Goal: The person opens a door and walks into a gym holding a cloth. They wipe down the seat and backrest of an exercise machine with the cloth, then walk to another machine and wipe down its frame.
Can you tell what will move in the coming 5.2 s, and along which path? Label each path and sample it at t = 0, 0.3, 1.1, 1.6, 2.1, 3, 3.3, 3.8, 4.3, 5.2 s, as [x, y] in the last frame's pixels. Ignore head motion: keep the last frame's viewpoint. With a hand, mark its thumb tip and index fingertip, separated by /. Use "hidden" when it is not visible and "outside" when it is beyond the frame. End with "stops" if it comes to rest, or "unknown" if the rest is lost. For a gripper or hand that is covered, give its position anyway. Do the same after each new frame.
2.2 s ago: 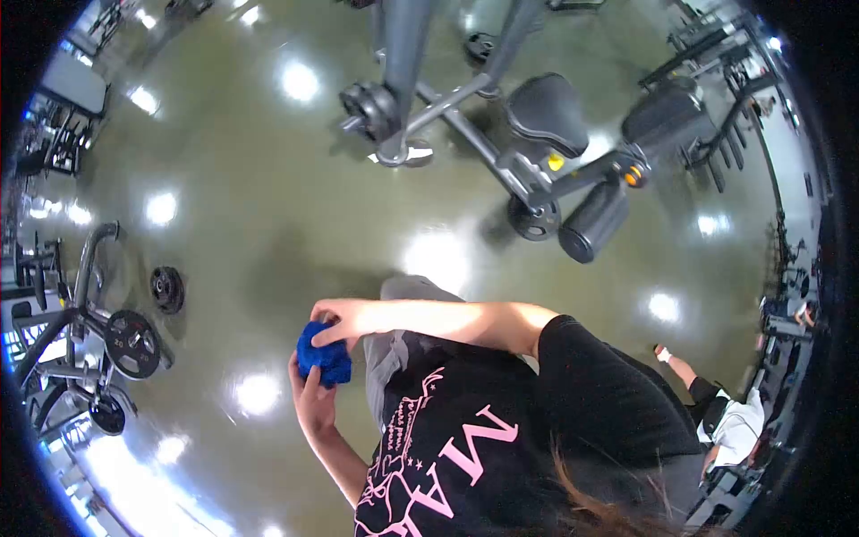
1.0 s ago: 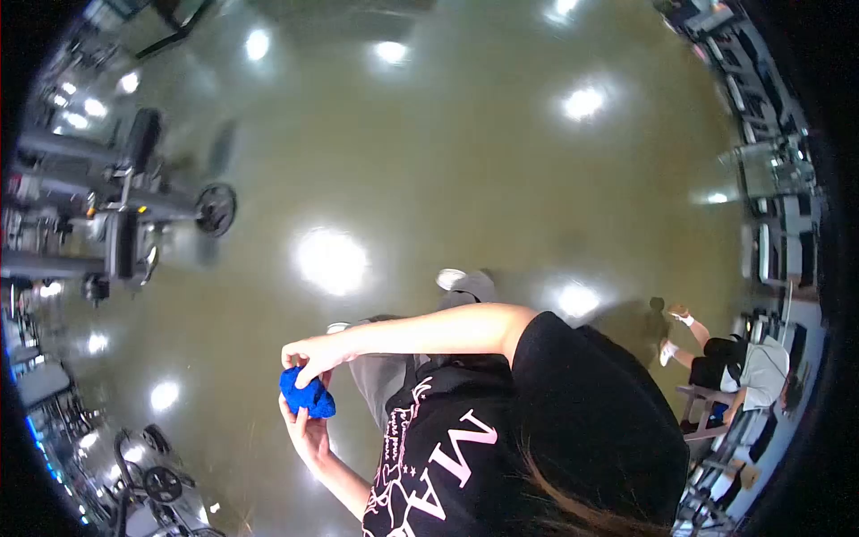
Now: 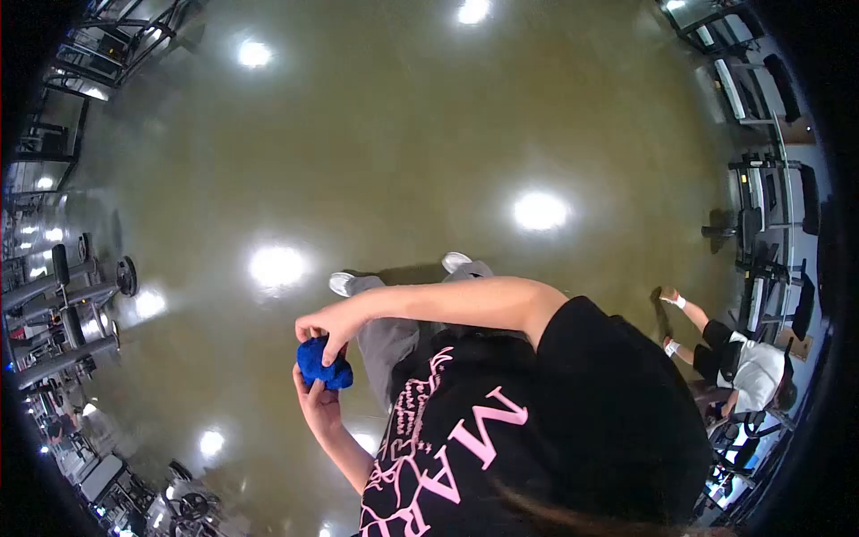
blue cleaning cloth: [323, 364] [488, 364] [649, 382] [692, 352] [694, 356] [701, 360] [700, 362] [707, 351] [709, 353] [719, 364]
left hand: [319, 378]/[301, 360] [481, 378]/[457, 360] [650, 389]/[637, 381] [694, 359]/[684, 353] [695, 360]/[687, 359] [703, 366]/[697, 361] [702, 368]/[694, 364] [709, 356]/[703, 351] [710, 358]/[700, 355] [717, 372]/[711, 365]
right hand: [329, 366]/[307, 345] [506, 363]/[482, 345] [657, 379]/[647, 369] [698, 348]/[692, 342] [699, 353]/[693, 351] [705, 354]/[702, 352] [703, 358]/[699, 354] [710, 345]/[707, 340] [713, 348]/[709, 343] [725, 358]/[721, 356]

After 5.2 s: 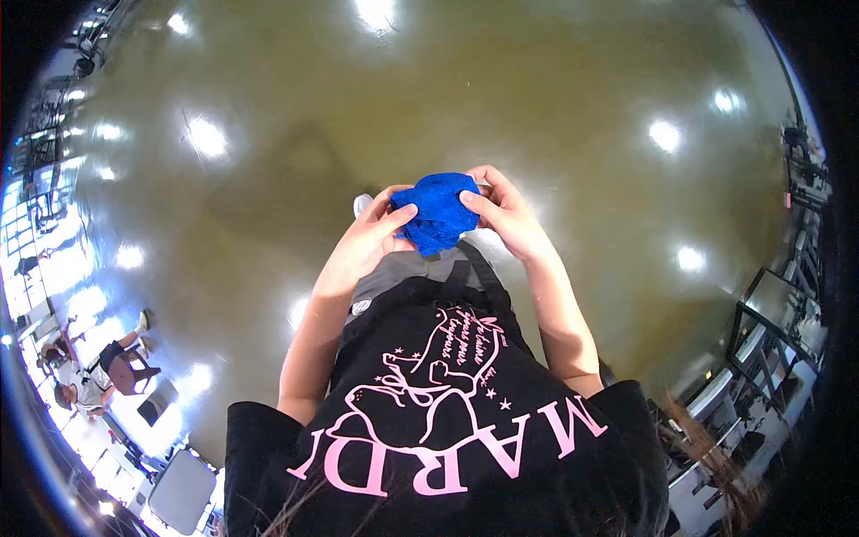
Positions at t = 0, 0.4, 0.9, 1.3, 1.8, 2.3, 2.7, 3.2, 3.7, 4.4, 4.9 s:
blue cleaning cloth: [436, 212] [449, 236] [616, 317] [637, 390] [554, 470] [536, 517] outside outside outside outside [122, 450]
left hand: [411, 203]/[422, 192] [424, 222]/[429, 208] [607, 313]/[598, 295] [631, 388]/[629, 371] [545, 473]/[543, 454] [526, 522]/[527, 512] outside outside outside outside [118, 447]/[120, 442]
right hand: [464, 192]/[462, 184] [481, 218]/[479, 207] [641, 311]/[633, 297] [657, 386]/[653, 374] [572, 472]/[569, 459] [550, 518]/[546, 511] outside outside outside outside [124, 458]/[126, 450]

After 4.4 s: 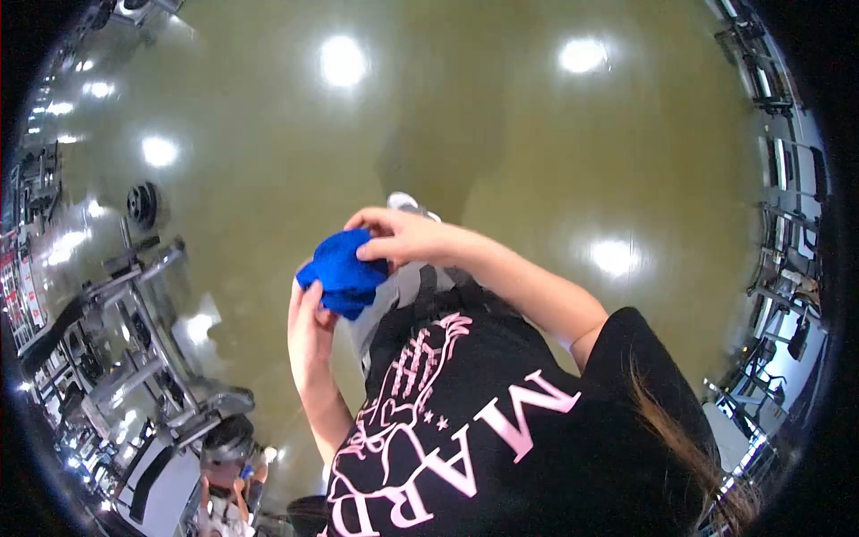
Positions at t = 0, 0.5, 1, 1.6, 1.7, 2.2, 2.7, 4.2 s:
blue cleaning cloth: [344, 271] [155, 338] [133, 372] [129, 389] [128, 390] [116, 384] [108, 378] [98, 370]
left hand: [343, 270]/[342, 247] [151, 340]/[154, 331] [130, 371]/[133, 364] [126, 384]/[129, 380] [126, 385]/[128, 382] [115, 384]/[117, 381] [106, 375]/[109, 373] [96, 366]/[99, 365]
right hand: [405, 239]/[387, 221] [151, 339]/[156, 328] [130, 373]/[132, 366] [126, 391]/[128, 386] [126, 392]/[128, 388] [117, 389]/[118, 386] [109, 381]/[110, 378] [98, 373]/[99, 370]

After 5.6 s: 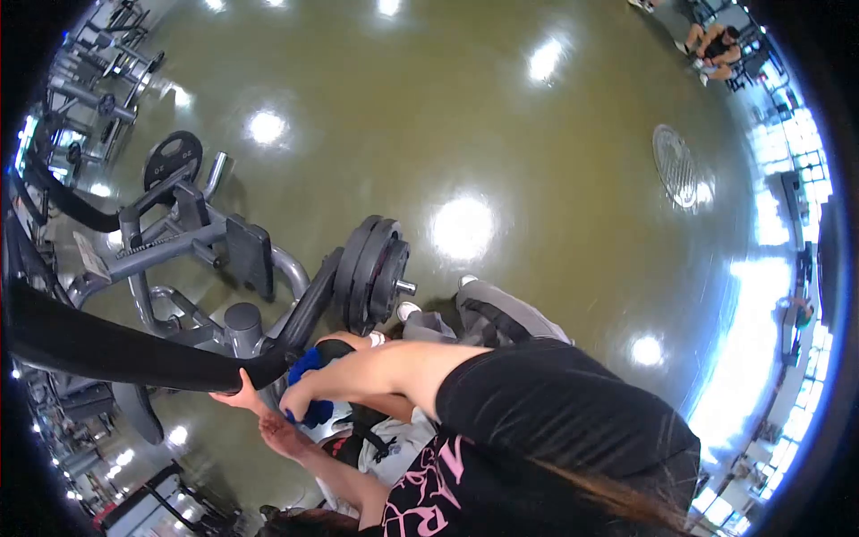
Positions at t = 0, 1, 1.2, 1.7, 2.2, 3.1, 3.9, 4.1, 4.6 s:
blue cleaning cloth: [307, 403] [279, 499] [276, 508] [292, 533] [271, 510] [238, 462] [221, 495] [249, 482] [261, 454]
left hand: [238, 366]/[208, 382] [285, 491]/[288, 492] [317, 516]/[317, 510] outside [280, 513]/[277, 512] [231, 469]/[233, 465] [222, 504]/[220, 499] [240, 486]/[236, 478] [260, 468]/[257, 460]
right hand: [301, 420]/[292, 416] [283, 500]/[273, 501] [280, 508]/[273, 512] [298, 532]/outside [293, 513]/[290, 512] [237, 459]/[230, 462] [159, 421]/[145, 416] [126, 370]/[119, 345] [220, 480]/[218, 477]

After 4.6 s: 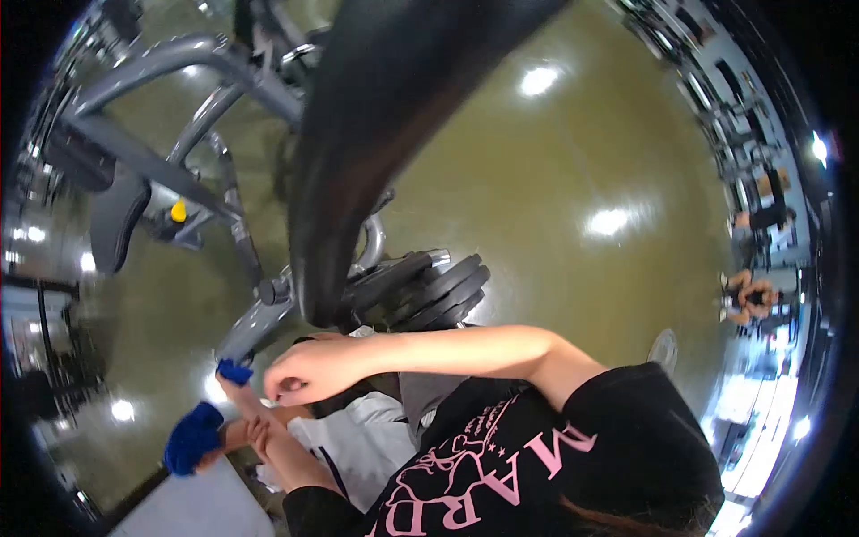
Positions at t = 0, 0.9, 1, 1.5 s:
blue cleaning cloth: [234, 372] [283, 319] [296, 324] hidden
left hand: [222, 385]/[223, 375] [343, 361]/[339, 355] [348, 353]/[342, 348] [419, 330]/[413, 327]
right hand: [288, 401]/[279, 394] [360, 440]/[317, 426] [346, 408]/[322, 399] [438, 287]/[418, 277]

